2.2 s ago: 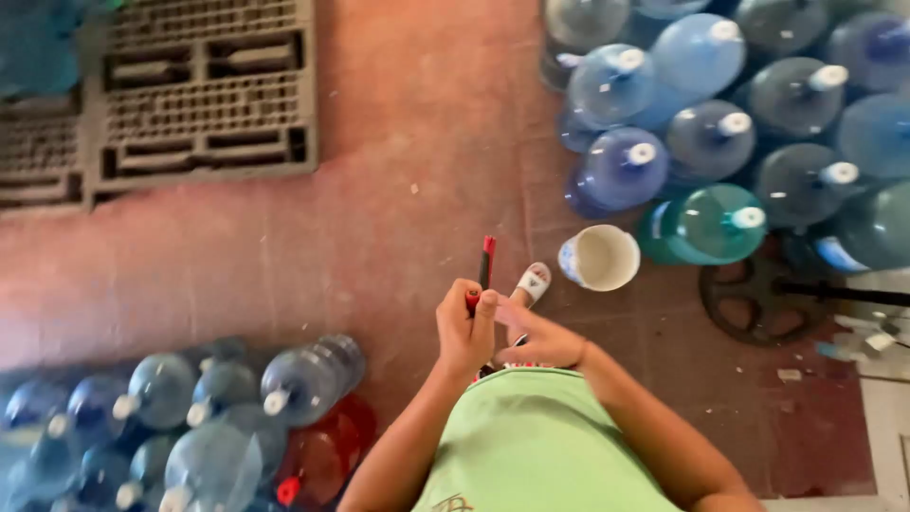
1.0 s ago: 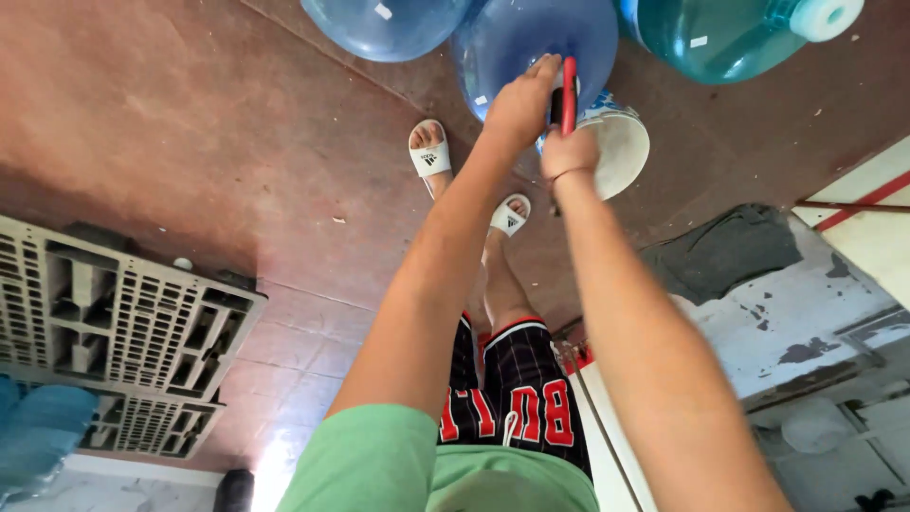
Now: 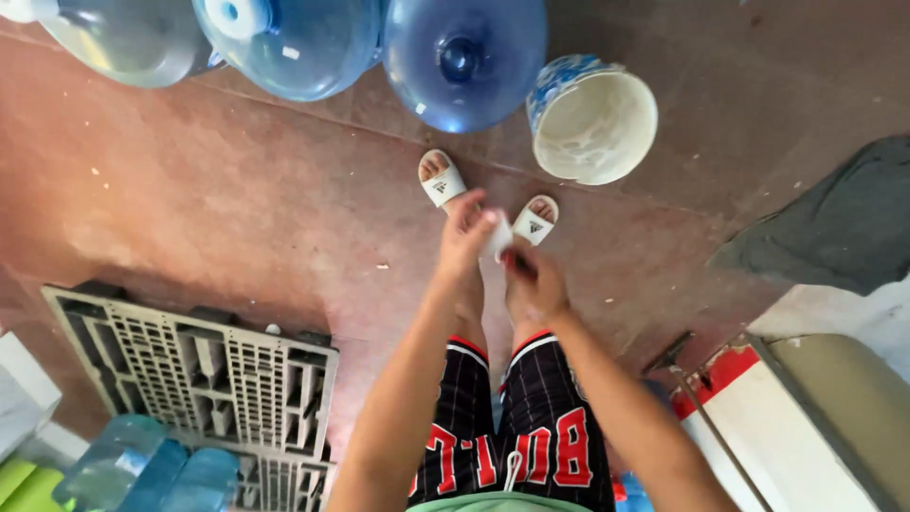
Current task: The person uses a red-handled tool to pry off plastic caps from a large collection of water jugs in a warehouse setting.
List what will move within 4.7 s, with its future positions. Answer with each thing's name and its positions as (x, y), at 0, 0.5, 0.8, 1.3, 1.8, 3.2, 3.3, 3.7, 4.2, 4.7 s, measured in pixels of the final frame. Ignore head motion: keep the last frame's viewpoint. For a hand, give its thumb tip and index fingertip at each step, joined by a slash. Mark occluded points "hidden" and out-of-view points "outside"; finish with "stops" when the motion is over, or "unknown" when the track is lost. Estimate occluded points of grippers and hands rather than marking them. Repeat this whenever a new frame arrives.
red-handled pliers: (518, 263) (690, 307) (766, 60) outside outside outside outside outside (633, 128) (684, 265)
white plastic jug cap: outside outside outside outside outside outside outside outside (602, 61) hidden
left hand: (494, 217)/(482, 194) (580, 206)/(541, 165) (592, 128)/(581, 101) outside outside outside outside outside (626, 81)/(592, 38) (551, 182)/(526, 116)
right hand: (500, 259)/(501, 253) (673, 320)/(666, 348) (734, 83)/(716, 141) outside outside/(672, 13) outside outside outside (616, 128)/(621, 164) (672, 282)/(680, 313)

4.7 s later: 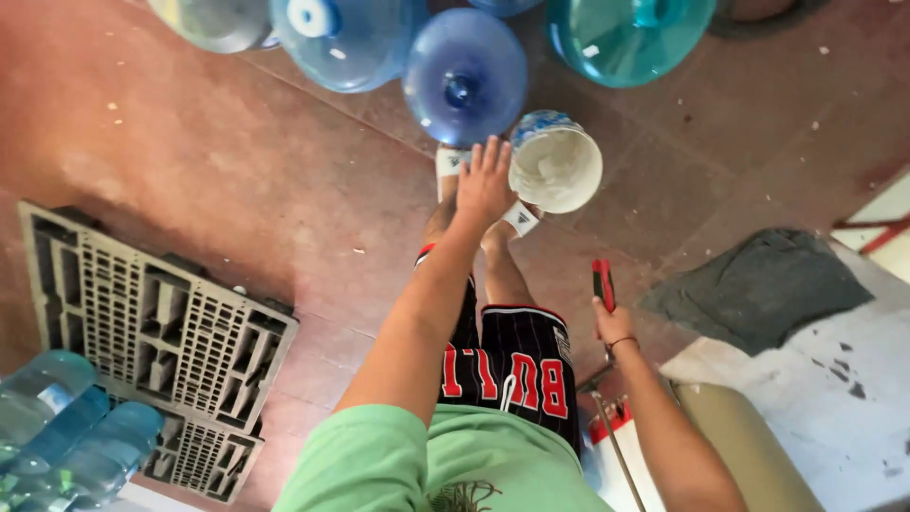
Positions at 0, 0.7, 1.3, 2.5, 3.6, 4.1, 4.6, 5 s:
red-handled pliers: (603, 286) (354, 21) (373, 53) (432, 231) (237, 15) (237, 138) outside outside
white plastic jug cap: (309, 16) (309, 16) (358, 21) hidden hidden hidden hidden hidden
white plastic jug cap: outside outside outside outside outside (197, 85) hidden hidden
left hand: (515, 196)/(507, 144) (356, 63)/(338, 6) (356, 74)/(336, 13) (350, 168)/(334, 133) (243, 48)/outside (222, 85)/(222, 64) outside outside
right hand: (593, 296)/(594, 322) (355, 40)/(386, 50) (364, 64)/(380, 81) (425, 249)/(434, 276) (224, 17)/(244, 34) (221, 144)/(236, 155) outside outside

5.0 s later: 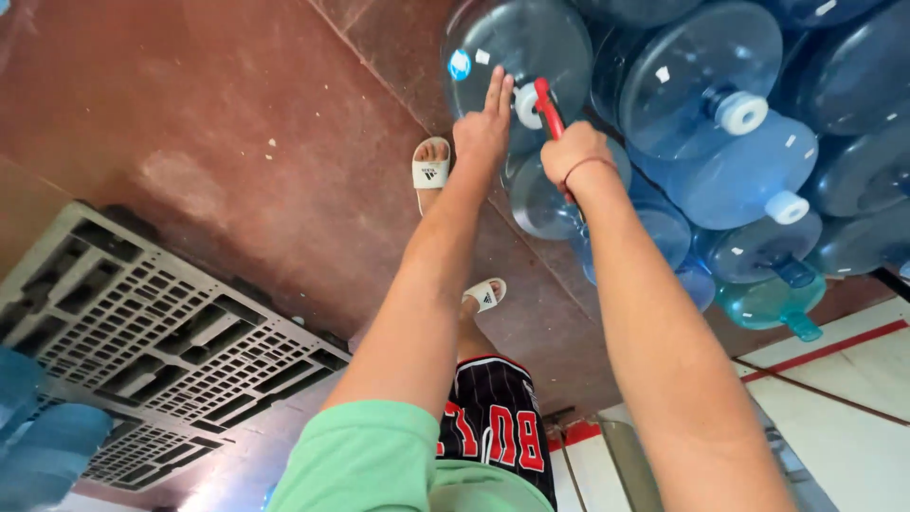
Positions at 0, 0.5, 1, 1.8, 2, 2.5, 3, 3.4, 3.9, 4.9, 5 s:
red-handled pliers: (550, 114) (531, 132) (517, 157) (513, 285) (489, 67) outside outside (473, 93) (523, 79) outside outside
white plastic jug cap: (530, 104) (530, 104) (514, 118) (386, 186) outside outside outside outside (412, 6) outside outside
white plastic jug cap: hidden hidden hidden outside outside outside outside (464, 30) outside outside outside
left hand: (493, 124)/(508, 79) (486, 135)/(500, 87) (473, 159)/(485, 95) (415, 182)/(398, 164) (364, 23)/outside outside outside outside (441, 17)/outside outside outside
right hand: (560, 150)/(556, 160) (524, 155)/(527, 172) (510, 162)/(511, 172) (505, 298)/(510, 329) (473, 103)/(480, 151) outside outside (460, 78)/(466, 70) (510, 106)/(515, 169) outside outside

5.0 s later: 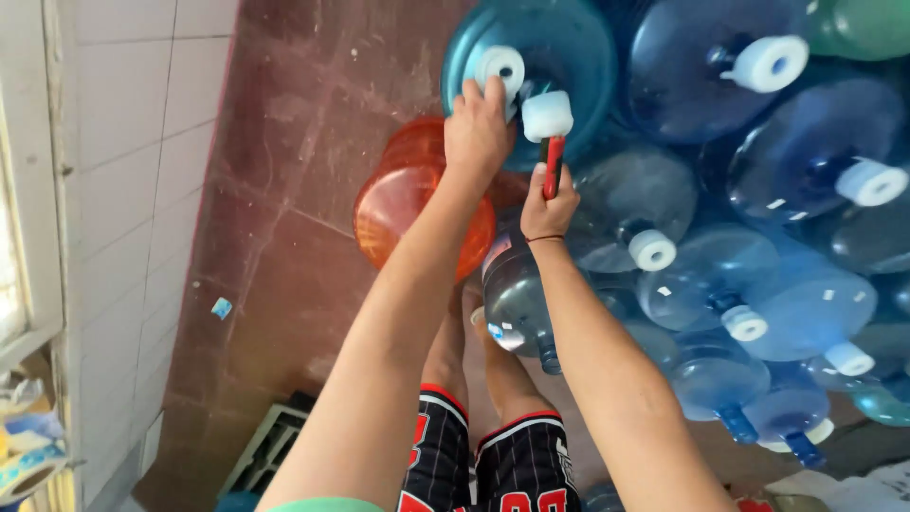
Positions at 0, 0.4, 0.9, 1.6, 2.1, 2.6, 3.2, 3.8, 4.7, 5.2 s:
red-handled pliers: (553, 165) (579, 332) (676, 265) (648, 255) (591, 273) (663, 396) (655, 445) (700, 457) (557, 320) (739, 359)
white plastic jug cap: (512, 145) (522, 317) (607, 241) (586, 234) (581, 224) (624, 419) (707, 509) outside (402, 429) (647, 343)
white plastic jug cap: (499, 70) (558, 267) (629, 193) (600, 187) (596, 176) (640, 364) (679, 510) outside hidden hidden
white plastic jug cap: (546, 115) (568, 315) hidden hidden hidden (662, 406) hidden hidden (356, 450) hidden
white plastic jug cap: (653, 250) (653, 250) (653, 250) (653, 250) (614, 236) (683, 370) (771, 480) outside (378, 391) (681, 309)
left hand: (504, 122)/(494, 91) (558, 305)/(557, 271) (598, 228)/(614, 199) (586, 221)/(598, 188) (575, 211)/(595, 181) (625, 414)/(637, 371) (709, 500)/(695, 485) outside (385, 422)/(375, 393) (640, 332)/(654, 305)
right hand: (542, 166)/(541, 171) (564, 330)/(565, 326) (662, 286)/(667, 311) (632, 270)/(615, 296) (590, 259)/(589, 268) (648, 393)/(641, 435) (640, 450)/(631, 466) (655, 480)/(650, 459) (546, 335)/(545, 352) (715, 365)/(693, 382)

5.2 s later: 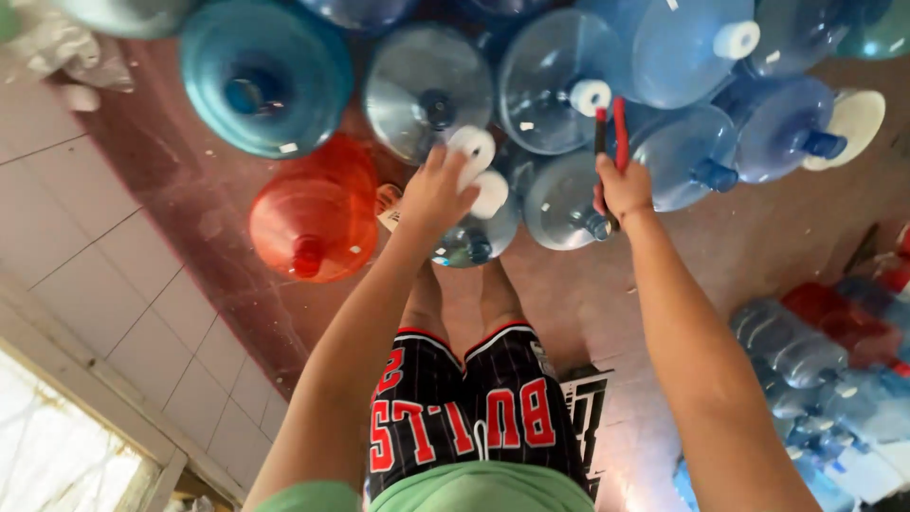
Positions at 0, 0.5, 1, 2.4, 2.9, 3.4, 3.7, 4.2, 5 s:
red-handled pliers: (611, 138) (588, 118) (581, 198) hidden hidden hidden hidden hidden hidden
white plastic jug cap: (486, 193) (544, 122) (546, 141) outside outside outside outside outside outside
white plastic jug cap: hidden hidden hidden (749, 507) outside outside outside outside outside
white plastic jug cap: (471, 149) (547, 80) (538, 100) outside outside outside outside outside hidden
white plastic jug cap: (590, 97) (590, 97) (587, 158) outside outside outside hidden hidden hidden
left hand: (473, 190)/(462, 162) (537, 114)/(538, 84) (536, 141)/(525, 120) outside outside outside outside outside outside
right hand: (597, 160)/(594, 188) (583, 131)/(581, 152) (573, 195)/(571, 208) unknown

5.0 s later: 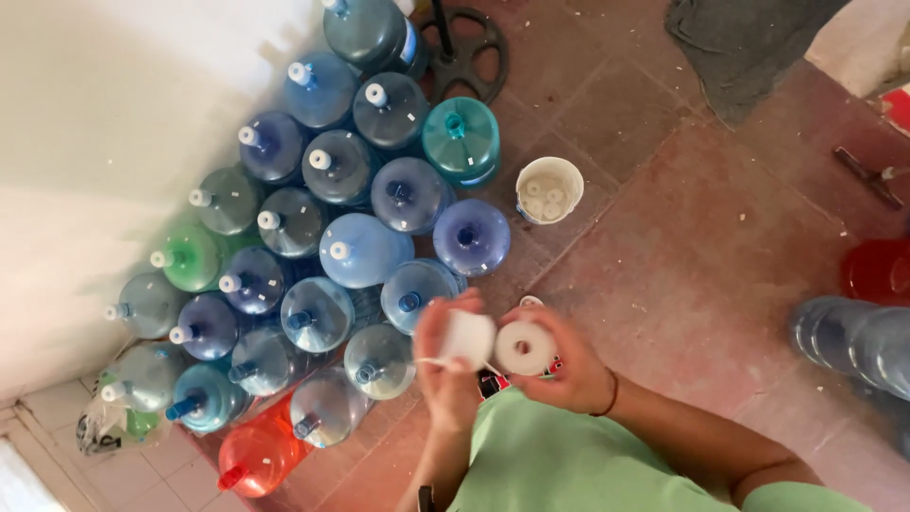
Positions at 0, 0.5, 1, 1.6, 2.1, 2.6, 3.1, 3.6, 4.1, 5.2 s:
red-handled pliers: hidden hidden hidden hidden (377, 295) (366, 231) (379, 245) (411, 271) (609, 257) (510, 264)
white plastic jug cap: (466, 338) (492, 322) (542, 170) hidden hidden hidden hidden hidden hidden hidden
white plastic jug cap: (338, 250) (338, 250) (338, 250) (338, 250) (338, 250) (338, 250) (337, 239) (371, 264) hidden hidden
left hand: (466, 356)/(449, 299) (478, 335)/(472, 284) (413, 342)/(412, 285) (333, 321)/(311, 305) (293, 332)/(283, 330) (383, 257)/(358, 243) (382, 266)/(354, 250) (390, 278)/(377, 286) (500, 240)/(470, 228) (423, 350)/(419, 350)
right hand: (517, 376)/(520, 316) (523, 346)/(519, 282) (538, 321)/(549, 287) outside (381, 318)/(370, 306) (372, 238)/(385, 235) (378, 253)/(386, 253) (407, 272)/(410, 270) (608, 266)/(620, 263) (514, 277)/(534, 287)

